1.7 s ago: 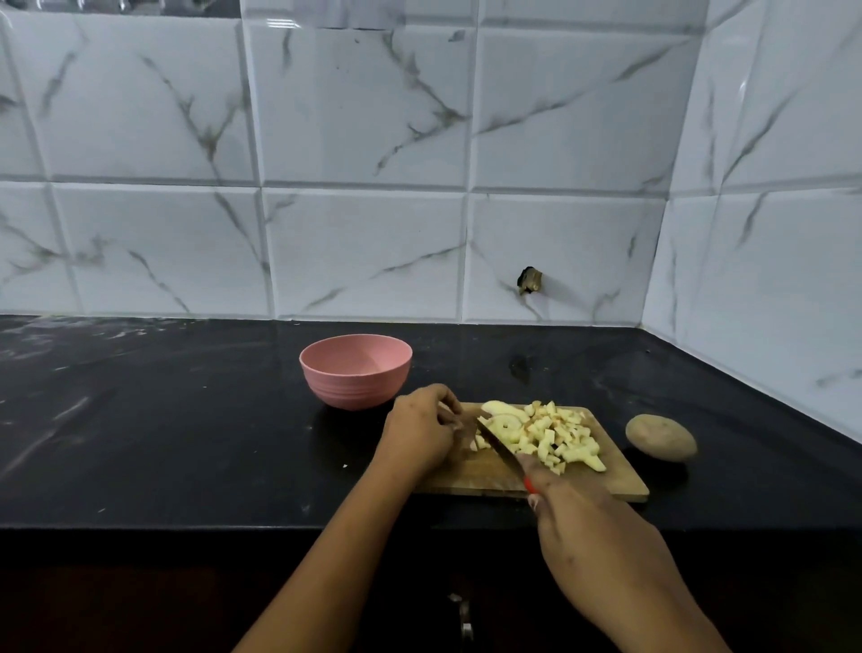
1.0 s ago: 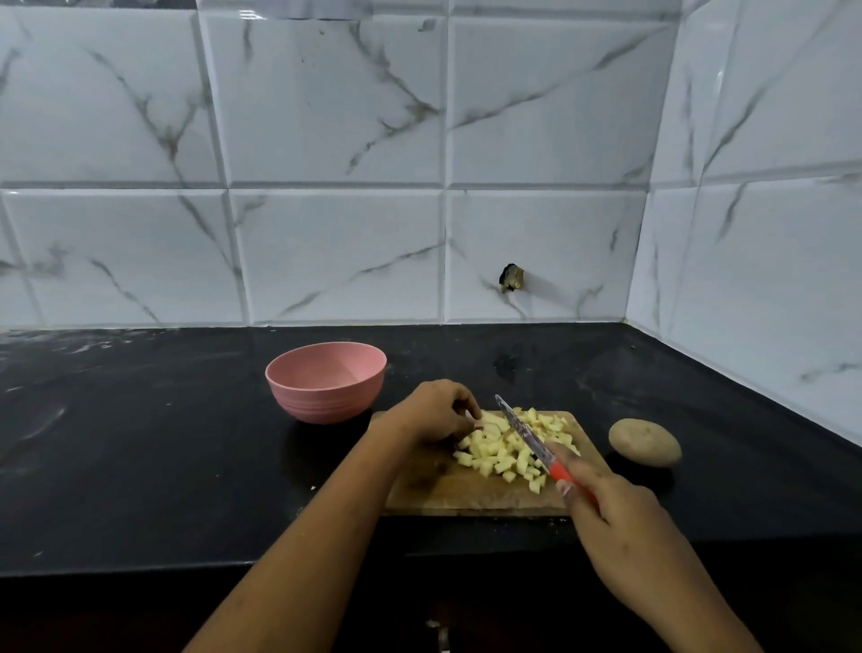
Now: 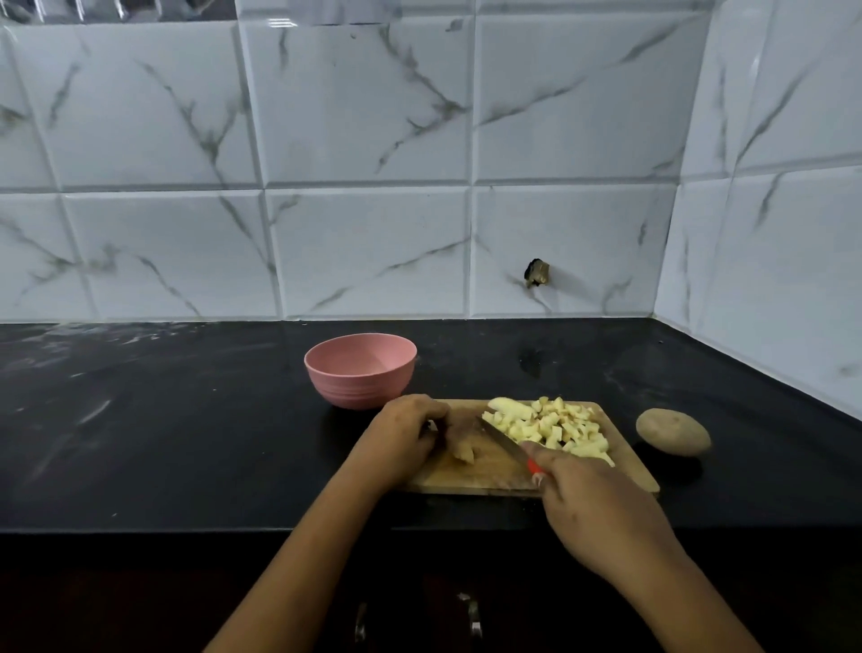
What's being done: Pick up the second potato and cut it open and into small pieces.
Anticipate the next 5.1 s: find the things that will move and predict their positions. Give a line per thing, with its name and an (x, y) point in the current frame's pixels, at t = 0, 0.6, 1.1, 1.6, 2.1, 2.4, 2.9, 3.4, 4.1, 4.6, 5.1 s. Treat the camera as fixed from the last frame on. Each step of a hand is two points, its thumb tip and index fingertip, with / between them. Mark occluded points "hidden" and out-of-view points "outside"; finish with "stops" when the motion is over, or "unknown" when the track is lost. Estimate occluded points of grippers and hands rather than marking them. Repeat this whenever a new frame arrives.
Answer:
red-handled knife: (527, 460) (496, 474) (476, 458) (489, 471) (473, 459) (468, 456) (521, 466) (535, 470) (524, 480) (529, 476) (539, 474)
pale yellow vegetable slice: (461, 448) (464, 453) (459, 451) (455, 448) (454, 449) (453, 450) (462, 450) (466, 440) (487, 453) (485, 453) (473, 447)
left hand: (431, 432)/(447, 439) (469, 447)/(469, 439) (465, 445)/(464, 446) (463, 442)/(459, 444) (456, 440)/(457, 446) (453, 439)/(456, 442) (470, 444)/(461, 421) (452, 419)/(470, 413) (483, 446)/(479, 451) (476, 442)/(472, 447) (473, 432)/(470, 435)
right hand: (532, 458)/(513, 417) (506, 483)/(489, 418) (496, 493)/(476, 421) (510, 508)/(487, 431) (491, 477)/(468, 415) (490, 488)/(465, 423) (525, 470)/(509, 424) (537, 473)/(523, 428) (533, 486)/(515, 427) (537, 475)/(515, 417) (547, 480)/(526, 421)

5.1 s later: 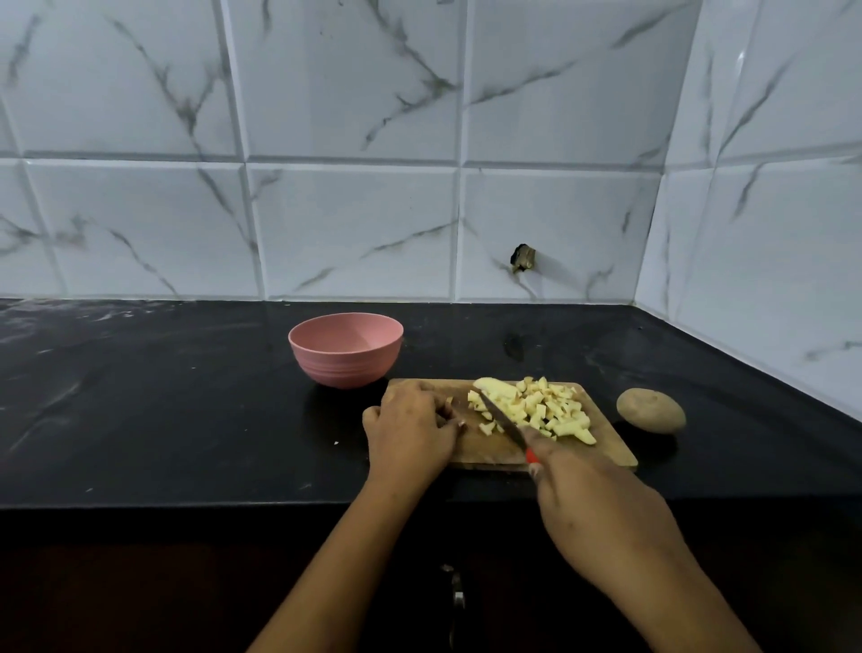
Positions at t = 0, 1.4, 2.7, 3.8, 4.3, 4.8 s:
red-handled knife: (524, 447) (488, 454) (496, 459) (459, 418) (461, 434) (502, 451)
pale yellow vegetable slice: (459, 423) (453, 422) (440, 404) hidden hidden hidden
left hand: (459, 409)/(456, 412) (448, 409)/(446, 412) (418, 395)/(440, 380) (440, 403)/(441, 404) (436, 407)/(441, 416) (439, 401)/(435, 402)
right hand: (532, 453)/(513, 396) (501, 474)/(476, 409) (504, 452)/(484, 403) (490, 448)/(463, 390) (479, 457)/(461, 392) (512, 453)/(491, 400)

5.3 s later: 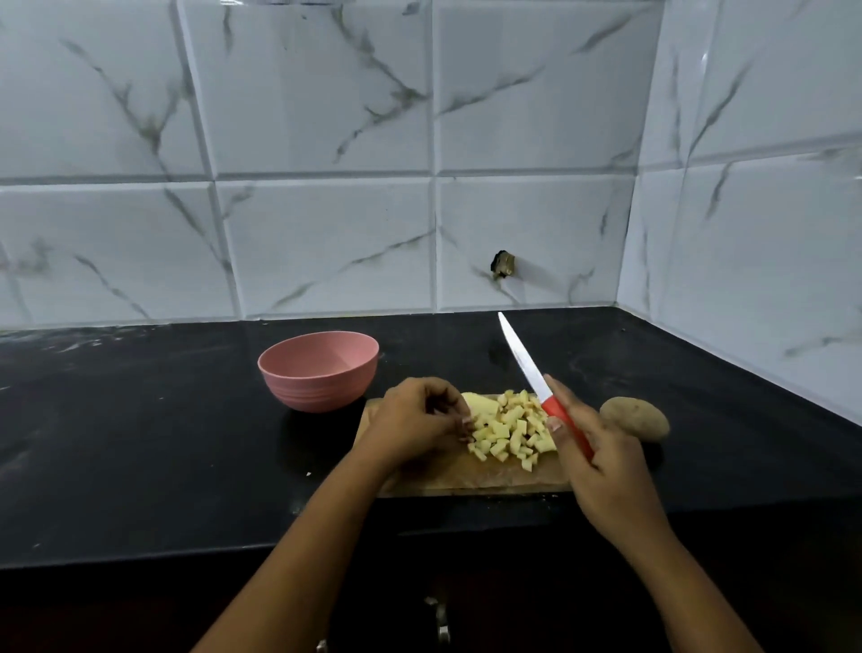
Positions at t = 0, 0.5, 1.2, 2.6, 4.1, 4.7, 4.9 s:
red-handled knife: (547, 397) (556, 395) (532, 405) (424, 457) (488, 448) (490, 433) (474, 437)
long pale yellow vegetable slice: (480, 403) (480, 402) (427, 444) (414, 441) (440, 425) (437, 427) (433, 434)
left hand: (472, 414)/(474, 414) (481, 402)/(492, 398) (410, 439)/(441, 437) (411, 436)/(405, 415) (416, 427)/(434, 422) (438, 434)/(434, 433) (436, 435)/(422, 442)
right hand: (548, 417)/(540, 368) (560, 417)/(555, 371) (539, 421)/(521, 379) (444, 508)/(422, 432) (490, 456)/(477, 416) (493, 442)/(477, 402) (484, 447)/(463, 409)

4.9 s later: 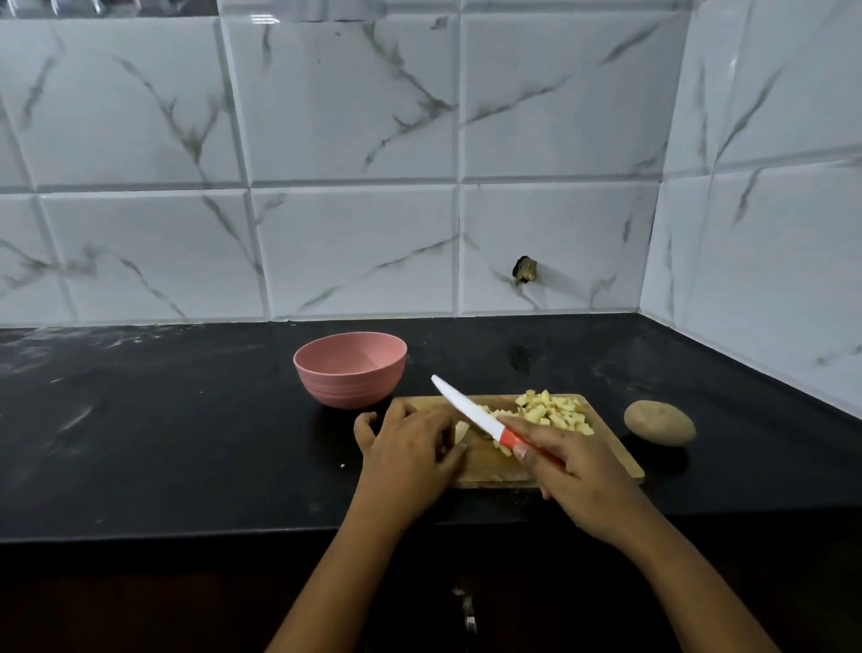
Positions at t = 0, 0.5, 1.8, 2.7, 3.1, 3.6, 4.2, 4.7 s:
red-handled knife: (502, 434) (512, 446) (513, 448) (476, 466) (470, 473) (470, 470) (474, 486) (482, 482)
long pale yellow vegetable slice: (461, 431) (454, 442) (458, 444) (450, 446) (442, 448) stops
left hand: (465, 432)/(451, 438) (429, 437)/(447, 420) (442, 434)/(452, 430) (438, 436)/(432, 438) (435, 438)/(428, 438) stops
right hand: (512, 443)/(492, 406) (523, 466)/(514, 430) (530, 501)/(509, 463) (497, 481)/(479, 417) (495, 503)/(476, 436) (496, 489)/(479, 422) (487, 506)/(477, 432) (495, 498)/(479, 454)

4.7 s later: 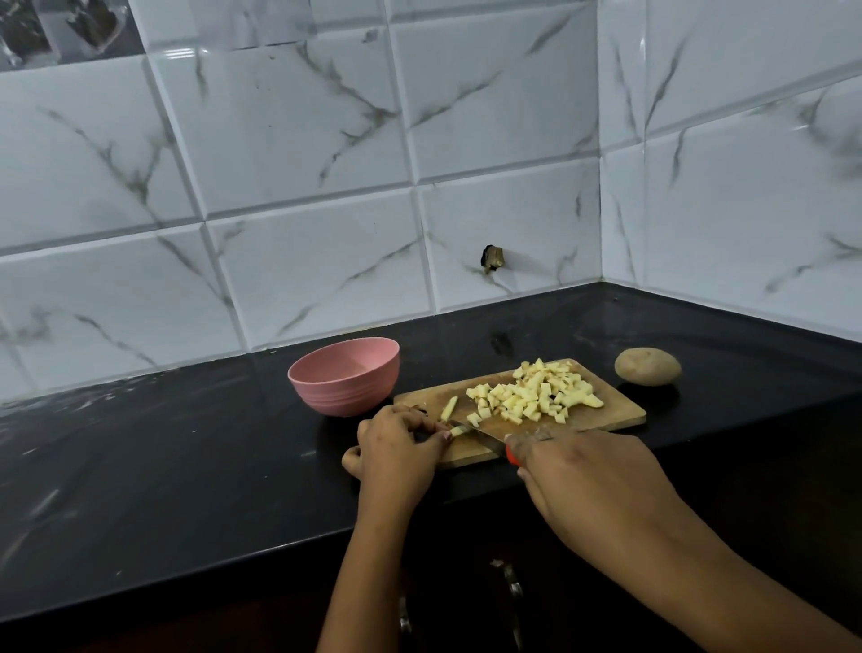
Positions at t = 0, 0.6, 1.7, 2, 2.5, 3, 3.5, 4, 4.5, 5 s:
red-handled knife: (502, 448) (509, 449) (534, 437) (544, 442) (525, 422) (492, 422) (485, 423) (489, 422) (481, 424) (482, 423)
long pale yellow vegetable slice: (458, 431) (454, 432) (461, 430) (446, 408) (469, 415) (467, 418) (462, 420) (463, 420) (456, 425) (456, 426)
left hand: (444, 423)/(442, 425) (449, 422)/(442, 427) (450, 421)/(451, 418) (434, 411)/(452, 387) (454, 407)/(453, 412) (456, 409)/(459, 416) (457, 410)/(452, 426) (457, 411)/(446, 426) (448, 420)/(452, 426) (456, 425)/(445, 426)
right hand: (518, 459)/(494, 423) (519, 443)/(492, 402) (540, 431)/(517, 394) (550, 434)/(528, 393) (532, 417)/(514, 377) (510, 428)/(481, 377) (509, 434)/(477, 381) (506, 431)/(476, 376) stops

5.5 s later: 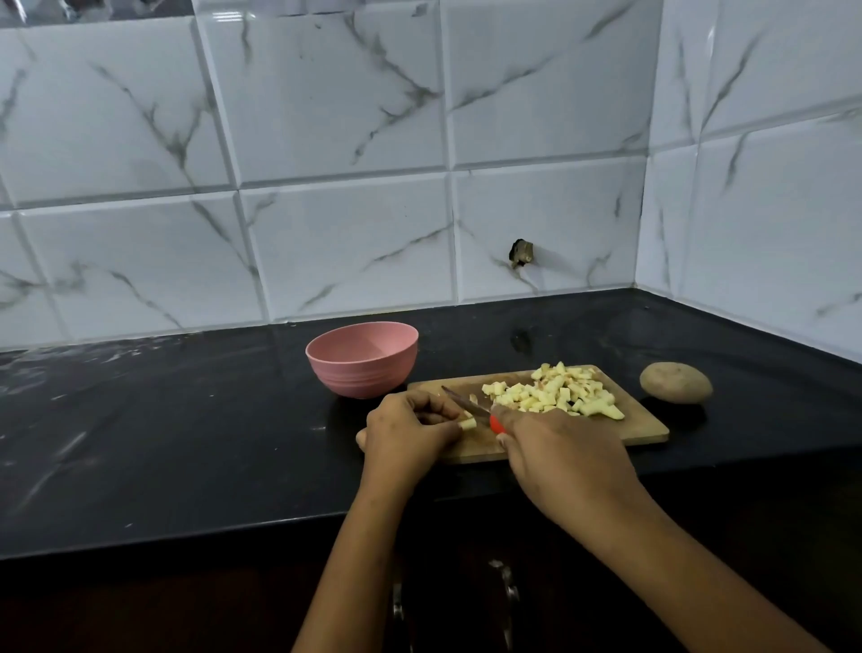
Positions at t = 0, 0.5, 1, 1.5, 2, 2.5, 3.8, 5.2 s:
red-handled knife: (489, 420) (481, 424) (471, 416) (469, 427) (480, 436) (492, 437) (573, 415) (534, 369)
left hand: (469, 420)/(467, 413) (465, 420)/(464, 415) (467, 422)/(465, 411) (462, 425)/(457, 417) (452, 422)/(449, 419) (451, 418)/(439, 410) (471, 405)/(466, 379) (544, 386)/(572, 394)
right hand: (507, 415)/(484, 376) (505, 430)/(479, 381) (504, 435)/(473, 377) (496, 435)/(467, 380) (492, 446)/(471, 390) (500, 433)/(482, 404) (581, 412)/(558, 394) (541, 383)/(532, 405)

